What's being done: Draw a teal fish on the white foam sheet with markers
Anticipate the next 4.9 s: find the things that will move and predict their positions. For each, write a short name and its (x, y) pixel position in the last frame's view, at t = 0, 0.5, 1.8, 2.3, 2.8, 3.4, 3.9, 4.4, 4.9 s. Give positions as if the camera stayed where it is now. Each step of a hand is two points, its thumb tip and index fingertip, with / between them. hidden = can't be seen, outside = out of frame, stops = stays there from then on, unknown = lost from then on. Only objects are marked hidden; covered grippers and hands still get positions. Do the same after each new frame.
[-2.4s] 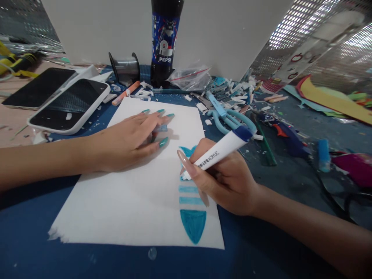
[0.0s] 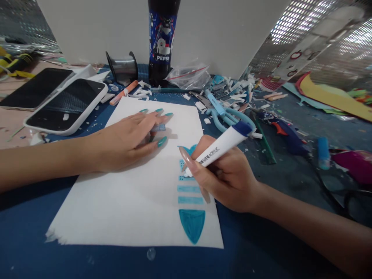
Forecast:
white acrylic marker with blue end: (219, 147) (220, 149) (222, 148) (225, 147) (225, 150) (226, 147) (230, 146) stops
right hand: (184, 161)/(201, 179) (186, 165)/(192, 173) (189, 163)/(198, 175) (191, 161)/(205, 179) (190, 163)/(201, 176) (194, 161)/(210, 178) (196, 162)/(208, 176) (194, 164)/(205, 176) (199, 161)/(216, 182)

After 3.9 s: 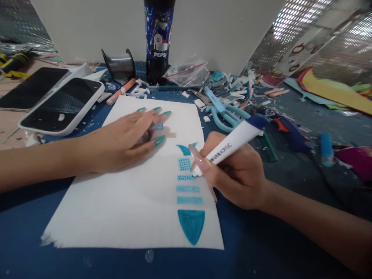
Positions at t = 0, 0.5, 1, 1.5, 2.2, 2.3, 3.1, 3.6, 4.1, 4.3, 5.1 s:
white acrylic marker with blue end: (230, 144) (229, 146) (229, 145) (235, 144) (221, 145) (226, 145) (238, 141) (244, 147) (259, 151) (262, 137) (233, 164)
left hand: (158, 139)/(165, 118) (158, 138)/(165, 118) (157, 138)/(164, 117) (156, 138)/(164, 118) (157, 139)/(163, 119) (159, 138)/(164, 118) (158, 139)/(165, 119) (156, 139)/(164, 119) (158, 137)/(163, 119) (156, 135)/(160, 119) (154, 130)/(158, 115)
right hand: (194, 161)/(206, 175) (192, 163)/(204, 176) (197, 160)/(215, 181) (200, 158)/(211, 181) (195, 157)/(214, 184) (197, 157)/(210, 182) (199, 152)/(209, 176) (193, 149)/(210, 156) (200, 140)/(224, 162) (215, 125)/(231, 150) (182, 160)/(223, 175)

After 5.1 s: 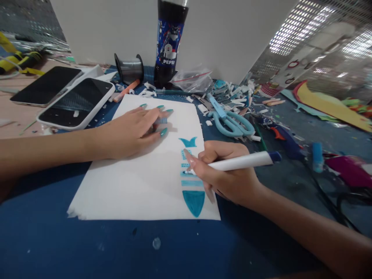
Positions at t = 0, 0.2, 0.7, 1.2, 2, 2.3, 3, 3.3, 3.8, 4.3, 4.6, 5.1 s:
white acrylic marker with blue end: (235, 164) (231, 164) (235, 165) (233, 166) (235, 166) (236, 167) (237, 165) (240, 167) (240, 165) (242, 167) (245, 164) (246, 165)
right hand: (188, 159)/(225, 173) (188, 158)/(222, 175) (191, 157)/(219, 178) (190, 159)/(222, 178) (193, 157)/(224, 178) (192, 159)/(226, 180) (193, 156)/(226, 174) (193, 159)/(231, 174) (197, 156)/(227, 180) (197, 158)/(233, 177) stops

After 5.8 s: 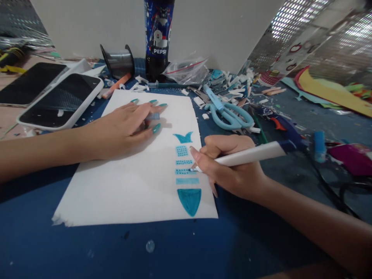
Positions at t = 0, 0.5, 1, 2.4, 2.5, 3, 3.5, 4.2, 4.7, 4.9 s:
white acrylic marker with blue end: (242, 157) (244, 157) (246, 155) (252, 160) (240, 168) (232, 171) (238, 170) (240, 174) stops
right hand: (192, 152)/(229, 171) (192, 153)/(228, 173) (194, 153)/(232, 170) (195, 152)/(236, 170) (188, 160)/(230, 177) (186, 162)/(227, 176) (188, 162)/(231, 177) (188, 166)/(233, 177) (190, 162)/(233, 175) (190, 167)/(235, 175)

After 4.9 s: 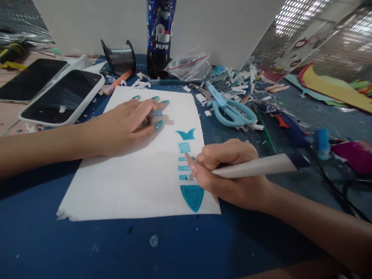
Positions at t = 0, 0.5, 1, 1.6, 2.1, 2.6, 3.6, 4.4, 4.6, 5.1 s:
white acrylic marker with blue end: (247, 168) (251, 168) (249, 167) (255, 166) (258, 164) (257, 167) (269, 164) (273, 161) (271, 138) (232, 141)
translucent blue marker cap: (158, 113) (157, 113) (157, 113) (157, 113) (156, 113) (156, 113) (156, 113) (156, 113) (159, 117) (168, 129)
left hand: (158, 124)/(160, 114) (157, 124)/(161, 112) (157, 123)/(160, 112) (157, 125)/(161, 112) (156, 125)/(160, 111) (156, 124)/(161, 111) (156, 124)/(159, 112) (156, 125)/(160, 111) (154, 124)/(164, 114) (161, 133)/(175, 126)
right hand: (193, 163)/(240, 171) (194, 161)/(241, 172) (197, 160)/(243, 172) (200, 160)/(245, 171) (199, 160)/(244, 174) (201, 163)/(243, 181) (202, 159)/(249, 180) (207, 151)/(249, 173) (217, 129)/(236, 143) (249, 118)/(221, 140)

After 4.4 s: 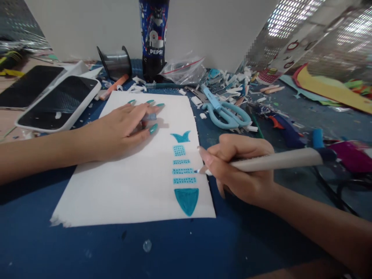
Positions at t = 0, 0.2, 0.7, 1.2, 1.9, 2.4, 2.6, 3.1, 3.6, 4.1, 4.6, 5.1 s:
white acrylic marker with blue end: (263, 163) (259, 141) (220, 143) (205, 158) (200, 211) (205, 181) (214, 129) (213, 123) (215, 123) (219, 109) (216, 115) (216, 115)
translucent blue marker cap: (152, 116) (155, 120) (163, 132) (161, 141) (159, 198) (172, 168) (179, 108) (185, 106) (205, 112) (203, 105) (199, 114) (199, 114)
left hand: (150, 129)/(156, 114) (148, 128)/(159, 118) (155, 137)/(169, 130) (149, 164)/(169, 146) unknown
right hand: (198, 154)/(239, 175) (206, 133)/(227, 146) (233, 123)/(211, 144) (221, 160)/(214, 172) unknown

